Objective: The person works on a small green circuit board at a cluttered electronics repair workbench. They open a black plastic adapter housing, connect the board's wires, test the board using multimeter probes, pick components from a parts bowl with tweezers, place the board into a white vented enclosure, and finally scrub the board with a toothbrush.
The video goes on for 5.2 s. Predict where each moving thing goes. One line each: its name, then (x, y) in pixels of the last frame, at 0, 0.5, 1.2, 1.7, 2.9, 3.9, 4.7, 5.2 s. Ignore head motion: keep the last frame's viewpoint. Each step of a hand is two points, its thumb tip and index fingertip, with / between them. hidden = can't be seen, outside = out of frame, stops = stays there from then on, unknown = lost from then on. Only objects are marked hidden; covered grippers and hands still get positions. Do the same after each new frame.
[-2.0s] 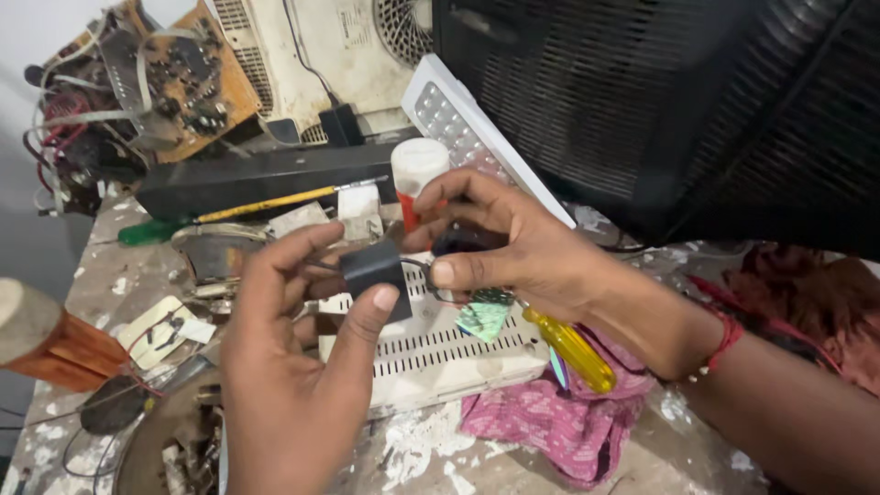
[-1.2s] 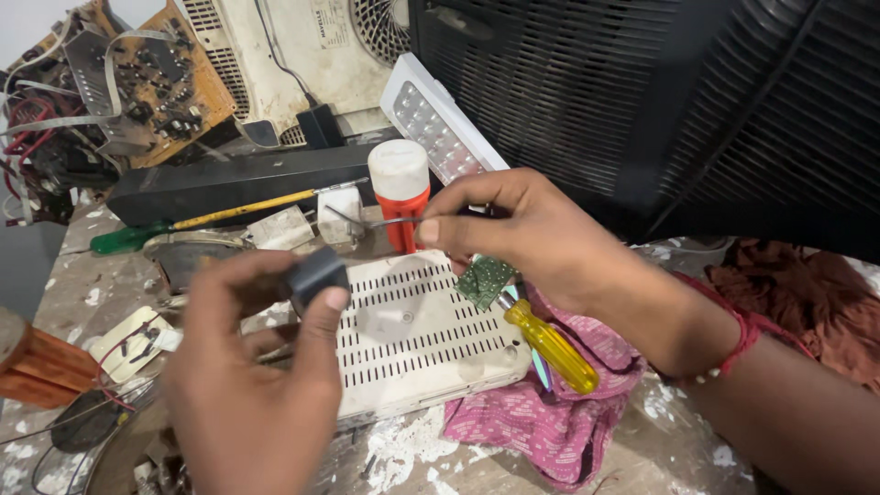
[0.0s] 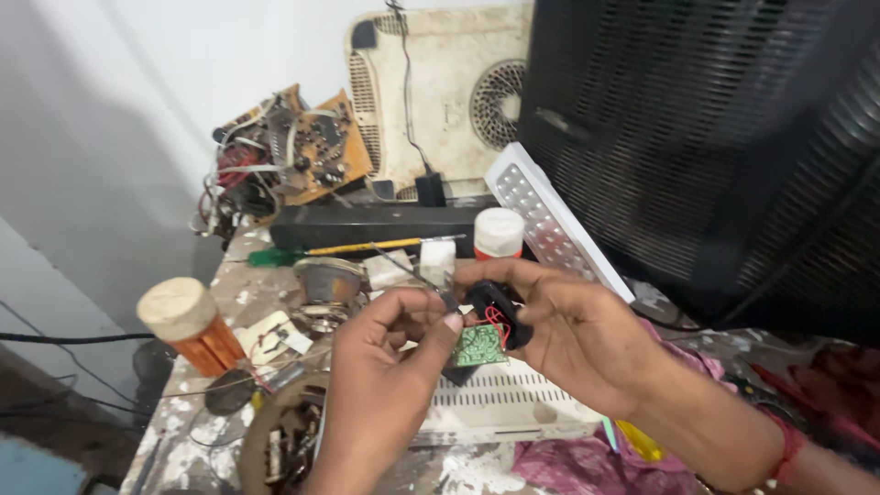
small green circuit board: (477, 345) (358, 281) (349, 261) (347, 270) (430, 280) (438, 228) (405, 279) (419, 248)
black adapter plug base: (498, 313) (396, 256) (400, 263) (393, 300) (445, 337) (367, 269) (317, 259) (323, 269)
left hand: (456, 323)/(447, 314) (322, 260)/(316, 241) (310, 271)/(305, 241) (309, 270)/(291, 239) (408, 285)/(394, 252) (414, 299)/(341, 217) (341, 297)/(293, 192) (337, 315)/(304, 209)
right hand: (526, 305)/(462, 275) (408, 282)/(391, 222) (387, 304)/(410, 231) (396, 325)/(391, 259) (440, 273)/(443, 264) (463, 216)/(459, 206) (386, 325)/(386, 240) (408, 283)/(406, 227)

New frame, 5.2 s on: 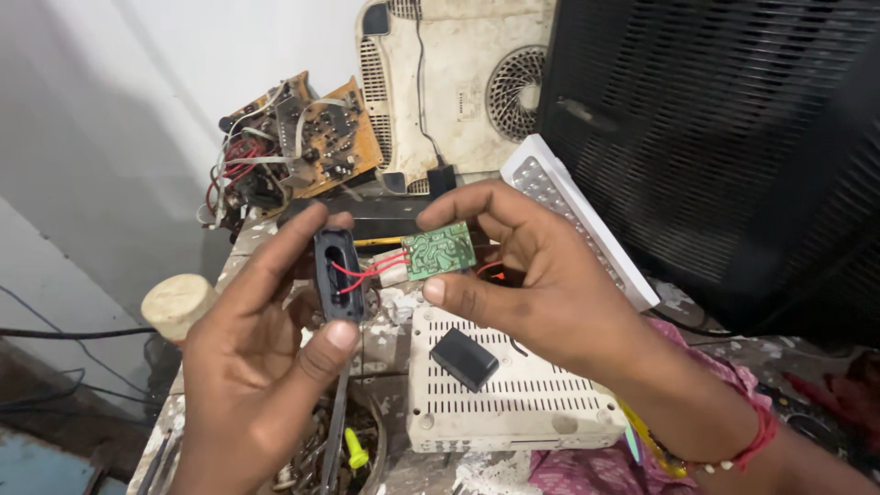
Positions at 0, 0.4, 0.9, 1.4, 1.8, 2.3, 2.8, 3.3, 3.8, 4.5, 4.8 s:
black plastic adapter shell: (463, 359) (463, 359) (463, 359) (463, 359) (463, 359) (463, 359) (463, 359) (457, 358) (463, 360) (434, 262) (405, 253)
small green circuit board: (439, 252) (457, 245) (478, 277) (464, 272) (486, 304) (474, 333) (431, 312) (413, 299) (398, 292) (394, 292) (391, 296)
black adapter plug base: (338, 275) (365, 286) (377, 286) (370, 286) (407, 309) (414, 311) (391, 287) (371, 279) (350, 270) (356, 270) (358, 275)
left hand: (353, 324)/(318, 212) (389, 339)/(340, 225) (411, 341)/(356, 223) (399, 334)/(350, 223) (431, 360)/(402, 258) (436, 348)/(407, 266) (414, 320)/(382, 248) (397, 304)/(364, 239) (378, 295)/(339, 235) (386, 295)/(348, 233) (381, 305)/(349, 239)
right hand: (428, 290)/(424, 230) (454, 276)/(444, 234) (475, 229)/(472, 273) (475, 307)/(443, 252) (490, 337)/(464, 307) (455, 386)/(437, 304) (485, 339)/(514, 286) (482, 378)/(465, 323) (469, 350)/(471, 314) (449, 278)/(458, 255) (415, 267)/(422, 241)

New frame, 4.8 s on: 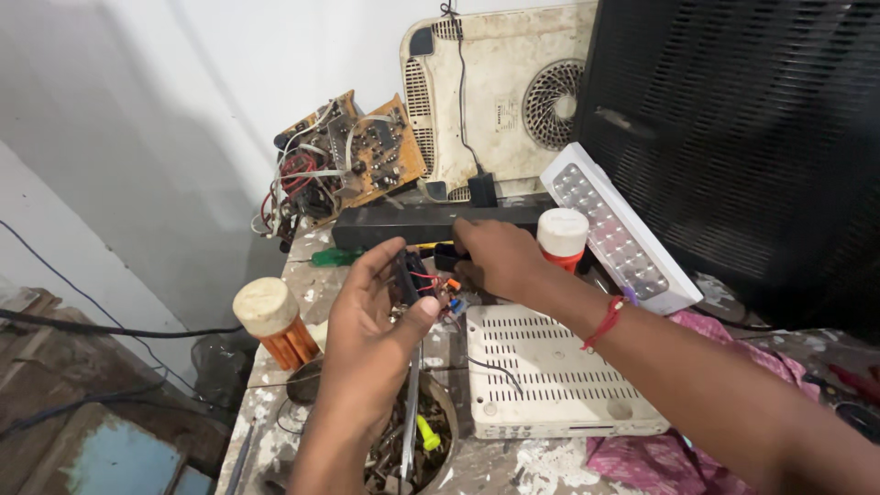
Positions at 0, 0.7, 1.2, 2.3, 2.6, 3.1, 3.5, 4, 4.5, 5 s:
small green circuit board: (450, 296) (494, 296) (515, 311) (544, 356) stops
black adapter plug base: (415, 278) (438, 294) (441, 316) (478, 363) (487, 357) stops
teal digital multimeter: (864, 430) (864, 430) (864, 430) (864, 430) (864, 430) (864, 430) (864, 430) (864, 430) (864, 430) outside
pink patterned cloth: (694, 433) (694, 433) (694, 433) (694, 433) (694, 433) (694, 433) (694, 433) (694, 433) (715, 448) (702, 459)
left hand: (438, 305)/(404, 244) (436, 327)/(428, 248) (450, 351)/(429, 285) (486, 404)/(467, 323) (485, 365)/(469, 293) (336, 272)/(312, 257) (414, 295)/(382, 270) (611, 364)/(575, 316) (738, 421)/(718, 405) (796, 438)/(797, 398)
right hand: (457, 270)/(463, 245) (509, 321)/(481, 305) (534, 325)/(519, 324) (580, 380)/(548, 350) (585, 371)/(557, 338) (578, 347)/(565, 308) (684, 319)/(655, 283) (722, 408)/(693, 357) (846, 418)/(841, 383) outside

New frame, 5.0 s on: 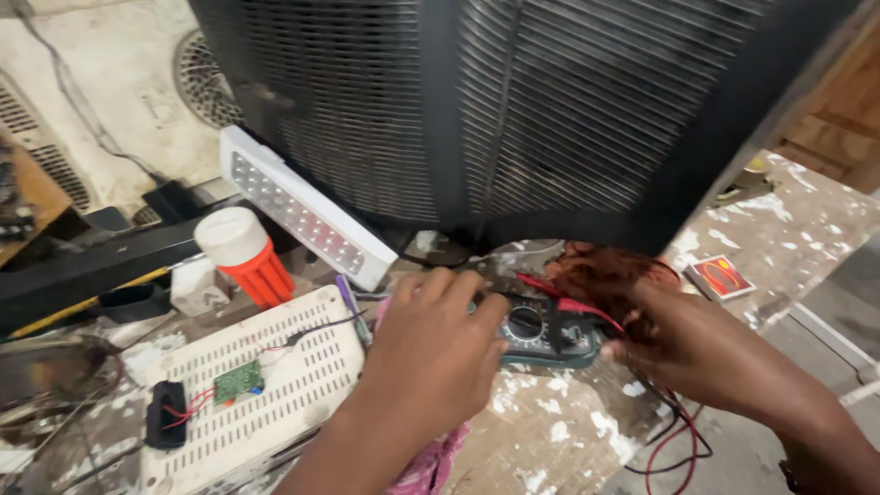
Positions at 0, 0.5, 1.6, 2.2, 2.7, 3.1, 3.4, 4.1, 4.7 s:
teal digital multimeter: (533, 330) (539, 330) (494, 275) (376, 299) (333, 302) (336, 303) (340, 311) (331, 306) (323, 301)
red multimeter probe: (547, 287) (547, 287) (618, 258) (510, 231) (428, 197) (427, 197) (417, 170) (210, 241) (44, 247)
black multimeter probe: hidden hidden (557, 291) (477, 270) (412, 250) (420, 250) (388, 222) (250, 277) (90, 275)
left hand: (499, 350)/(494, 315) (571, 384)/(572, 297) (530, 308)/(465, 192) (377, 339)/(395, 232) (347, 361)/(396, 293) (368, 375)/(406, 290) (340, 309)/(322, 310) (185, 256)/(239, 252) (31, 252)/(77, 253)
right hand: (610, 352)/(594, 297) (635, 344)/(649, 339) (674, 277)/(655, 273) (581, 242)/(561, 243) (469, 213)/(455, 211) (472, 203)/(455, 201) (459, 181)/(443, 178) (263, 288)/(252, 274) (446, 310)/(444, 286)

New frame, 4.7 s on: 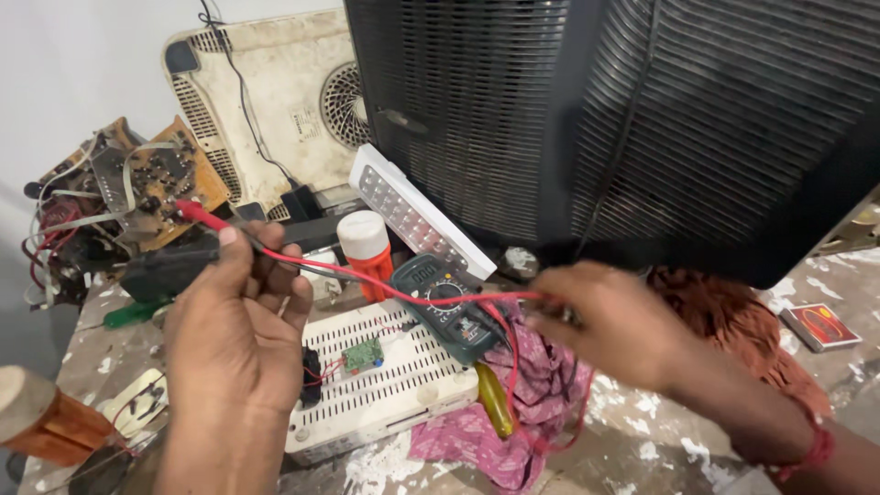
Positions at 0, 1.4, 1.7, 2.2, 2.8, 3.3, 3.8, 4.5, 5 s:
red multimeter probe: (224, 230) (420, 333) (469, 344) (444, 405) (455, 367) (468, 385) (415, 392) (413, 393) (417, 342)
black multimeter probe: (261, 254) (299, 354) (303, 376) (318, 389) (326, 380) (318, 382) (317, 420) (311, 431) (305, 389)
left hand: (227, 231)/(255, 236) (339, 391)/(283, 332) (319, 426)/(278, 362) (350, 439)/(336, 381) (297, 446)/(319, 363) (322, 432)/(318, 411) (316, 448)/(305, 418) (314, 464)/(292, 425) (331, 415)/(333, 367)
right hand: (534, 325)/(533, 303) (400, 355)/(403, 325) (458, 339)/(450, 326) (434, 417)/(423, 384) (431, 377)/(423, 348) (449, 395)/(442, 369) (400, 397)/(392, 371) (411, 412)/(393, 371) (451, 372)/(404, 346)

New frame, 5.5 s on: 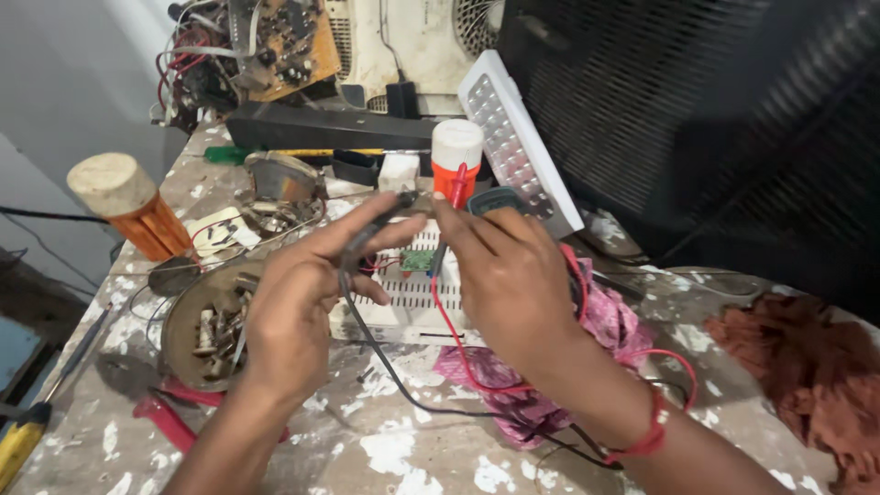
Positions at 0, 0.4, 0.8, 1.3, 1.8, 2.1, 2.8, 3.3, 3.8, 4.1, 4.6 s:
red multimeter probe: (450, 220) (446, 225) (485, 267) (488, 274) (480, 286) (476, 291) (472, 292) (465, 295) (460, 292) stops
black multimeter probe: (374, 227) (360, 215) (377, 239) (375, 260) (378, 267) (380, 266) (380, 272) (375, 274) (370, 276) stops
left hand: (330, 274)/(389, 192) (375, 217)/(371, 192) (380, 240)/(384, 227) (375, 254)/(386, 249) (383, 263)/(383, 256) (388, 264)/(389, 256) (386, 270)/(390, 259) (380, 270)/(384, 261) (373, 274)/(375, 264) stops
right hand: (465, 251)/(438, 196) (447, 254)/(432, 209) (479, 274)/(476, 247) (484, 285)/(485, 266) (484, 300)/(478, 271) (474, 301)/(471, 277) (467, 300)/(469, 278) (460, 305)/(460, 276) (452, 304)/(455, 276) stops

